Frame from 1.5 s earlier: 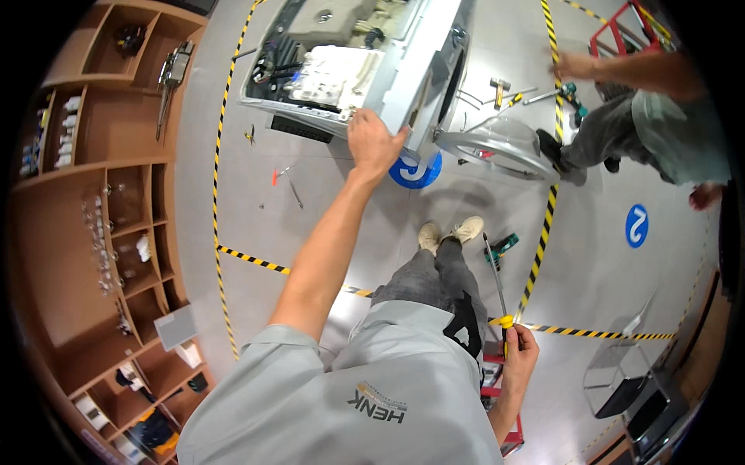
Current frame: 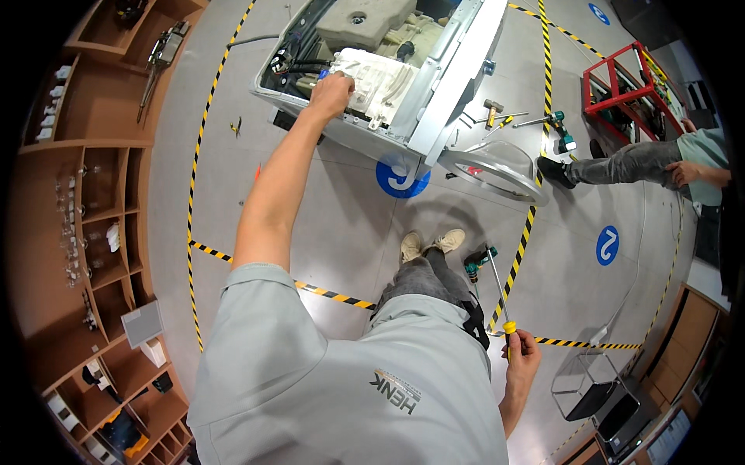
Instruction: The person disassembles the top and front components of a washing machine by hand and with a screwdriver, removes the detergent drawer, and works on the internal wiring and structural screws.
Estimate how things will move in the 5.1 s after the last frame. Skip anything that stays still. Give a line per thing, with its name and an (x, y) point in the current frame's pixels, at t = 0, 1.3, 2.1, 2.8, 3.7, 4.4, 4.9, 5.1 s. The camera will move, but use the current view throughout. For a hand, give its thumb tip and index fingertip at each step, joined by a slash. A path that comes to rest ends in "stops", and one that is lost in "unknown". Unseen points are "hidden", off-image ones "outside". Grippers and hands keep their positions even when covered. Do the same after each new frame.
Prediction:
yellow and black screwdriver: (506, 314) (498, 291) (492, 282) (527, 245) (471, 194) (470, 176) (468, 171) (467, 171)
small silver screw: hidden (476, 198) (457, 195) (485, 182) (428, 161) (425, 147) stops
left hand: (348, 93)/(349, 90) (460, 194)/(478, 191) (443, 191)/(460, 190) (434, 149)/(415, 126) (450, 119)/(426, 86) (451, 117)/(430, 88) (447, 115)/(422, 89) (447, 115)/(422, 87)
right hand: (512, 334)/(511, 332) (503, 331)/(506, 320) (495, 324)/(504, 312) (547, 270)/(544, 261) (488, 208)/(486, 200) (488, 194)/(491, 182) (485, 190)/(490, 178) (484, 189)/(489, 177)

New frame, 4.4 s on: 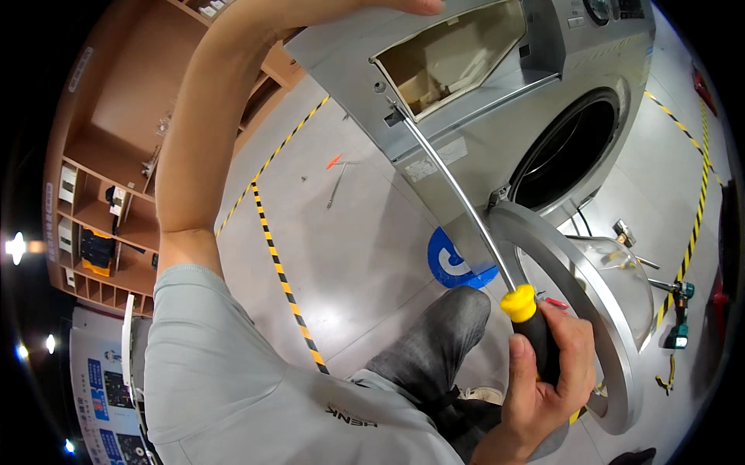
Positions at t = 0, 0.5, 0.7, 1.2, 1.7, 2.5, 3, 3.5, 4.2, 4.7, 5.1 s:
yellow and black screwdriver: (498, 262) (498, 238) (493, 236) (498, 236) (503, 238) (491, 243) (456, 251) (523, 247) (488, 247) (481, 249) (492, 252)
small silver screw: (390, 102) (388, 89) (387, 90) (386, 90) (380, 91) (376, 91) (346, 107) (417, 92) (374, 93) (371, 91) (366, 84)
right hand: (514, 339)/(544, 312) (512, 321)/(547, 296) (511, 315)/(546, 289) (517, 320)/(553, 292) (510, 377)/(576, 359) (479, 391)/(609, 365) (466, 396)/(583, 382) (529, 403)/(622, 351) (489, 381)/(595, 336) (470, 373)/(572, 338) (465, 378)/(568, 340)

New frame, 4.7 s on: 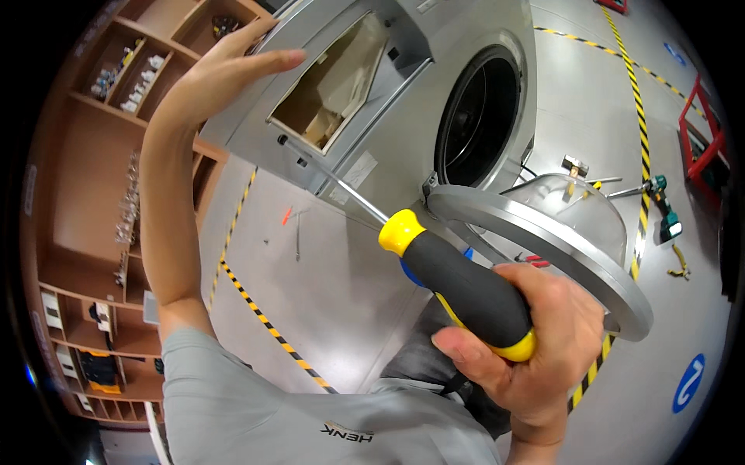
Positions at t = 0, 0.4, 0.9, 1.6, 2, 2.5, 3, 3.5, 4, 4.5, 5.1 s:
yellow and black screwdriver: (392, 226) (392, 222) (402, 212) (423, 216) (433, 216) (423, 206) (401, 224) (437, 230) (420, 210) (455, 201) (519, 218)
small silver screw: (282, 139) (276, 136) (278, 140) (284, 137) (286, 136) (291, 135) (292, 136) (292, 135) (292, 136) (303, 134) (303, 134)
left hand: (298, 57)/(289, 27) (296, 52)/(287, 32) (296, 52)/(284, 34) (305, 48)/(289, 27) (307, 45)/(288, 25) (305, 44)/(277, 26) (307, 43)/(278, 23) (307, 43)/(279, 23) (306, 41)/(279, 20) outside (298, 184)/(257, 134)
right hand: (441, 334)/(502, 260) (433, 337)/(499, 264) (435, 335)/(518, 236) (495, 328)/(526, 235) (501, 308)/(534, 230) (490, 293)/(521, 218) (429, 335)/(497, 253) (489, 325)/(539, 258) (472, 295)/(519, 236) (535, 285)/(563, 230) (625, 310)/(630, 252)

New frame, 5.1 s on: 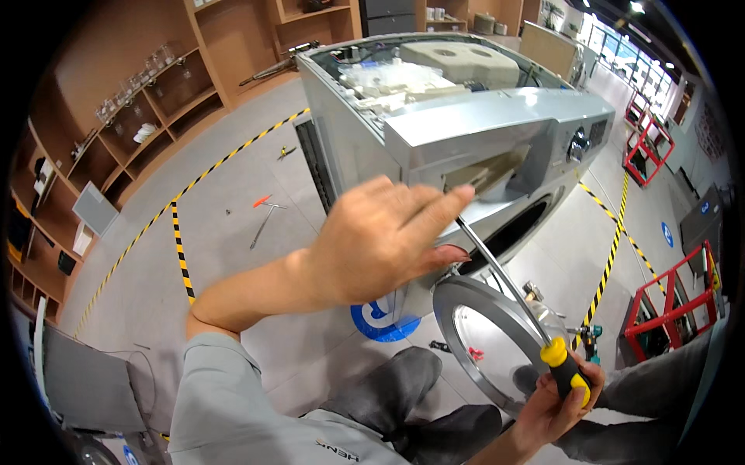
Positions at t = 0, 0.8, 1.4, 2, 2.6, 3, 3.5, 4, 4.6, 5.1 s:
yellow and black screwdriver: (540, 330) (563, 346) (563, 345) (635, 374) (577, 93) outside hidden hidden hidden (177, 112)
small silver screw: hidden hidden hidden hidden hidden hidden hidden outside (342, 19) (325, 32)
left hand: (453, 251)/(461, 199) (385, 57)/(383, 57) (376, 37)/(362, 39) (330, 54)/(322, 65) (359, 78)/(362, 78) (384, 97)/(393, 101) (400, 64)/(403, 71) (363, 2)/(384, 4) (336, 22)/(349, 23) (329, 29)/(339, 39)
right hand: (584, 390)/(590, 365) (602, 402)/(605, 382) (608, 397)/(613, 373) unknown

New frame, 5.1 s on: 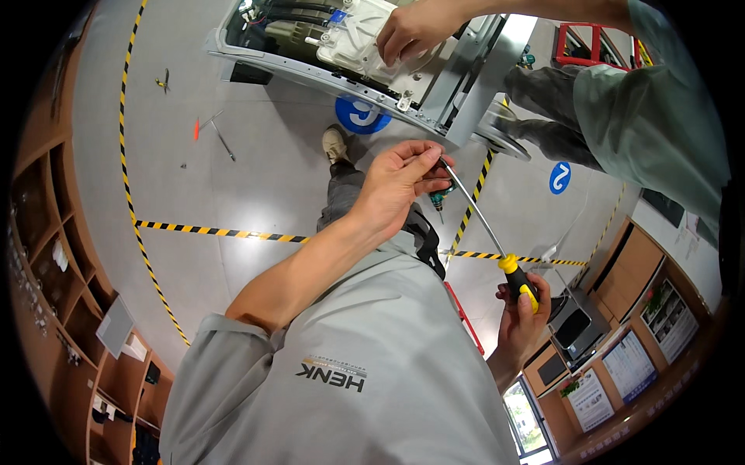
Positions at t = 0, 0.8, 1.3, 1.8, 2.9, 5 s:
yellow and black screwdriver: (498, 246) (510, 241) (540, 223) (514, 160) (508, 120) (517, 105)
small silver screw: (440, 159) (486, 179) (537, 180) (495, 106) (483, 66) (491, 68)
left hand: (432, 148)/(441, 151) (476, 180)/(484, 173) (472, 118)/(460, 83) (473, 87)/(468, 37) (474, 92)/(478, 41) (474, 90)/(479, 41)
right hand: (523, 296)/(529, 275) (533, 278)/(527, 261) (560, 247)/(556, 236) (528, 181)/(525, 172) (527, 142)/(524, 128) (539, 126)/(535, 116)

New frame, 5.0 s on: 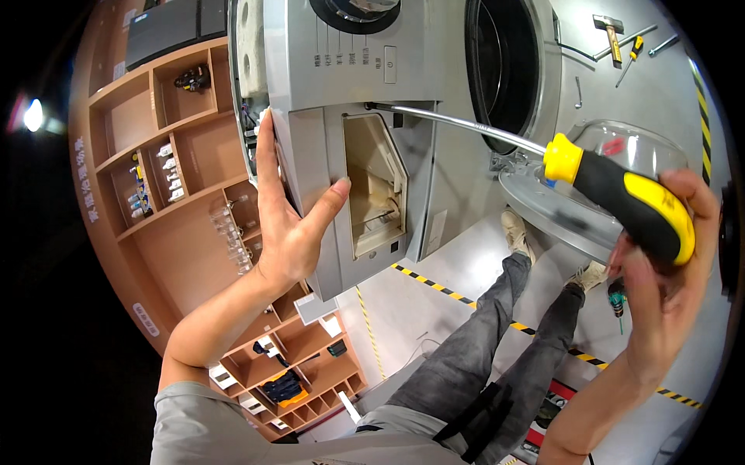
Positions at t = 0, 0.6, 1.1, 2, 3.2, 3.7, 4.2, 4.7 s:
yellow and black screwdriver: (545, 151) (539, 149) (538, 137) (538, 139) (536, 145) (628, 184) (525, 443) hidden
left hand: (339, 187)/(271, 112) (339, 185)/(271, 113) (337, 186)/(273, 110) (335, 187)/(272, 112) (339, 186)/(277, 114) (344, 176)/(283, 105) (373, 153)/(298, 88) (390, 237)/(321, 178)
right hand: (645, 227)/(655, 171) (628, 196)/(642, 169) (636, 193)/(657, 145) (625, 219)/(651, 148) (601, 218)/(636, 158) (671, 298)/(709, 234) outside unknown

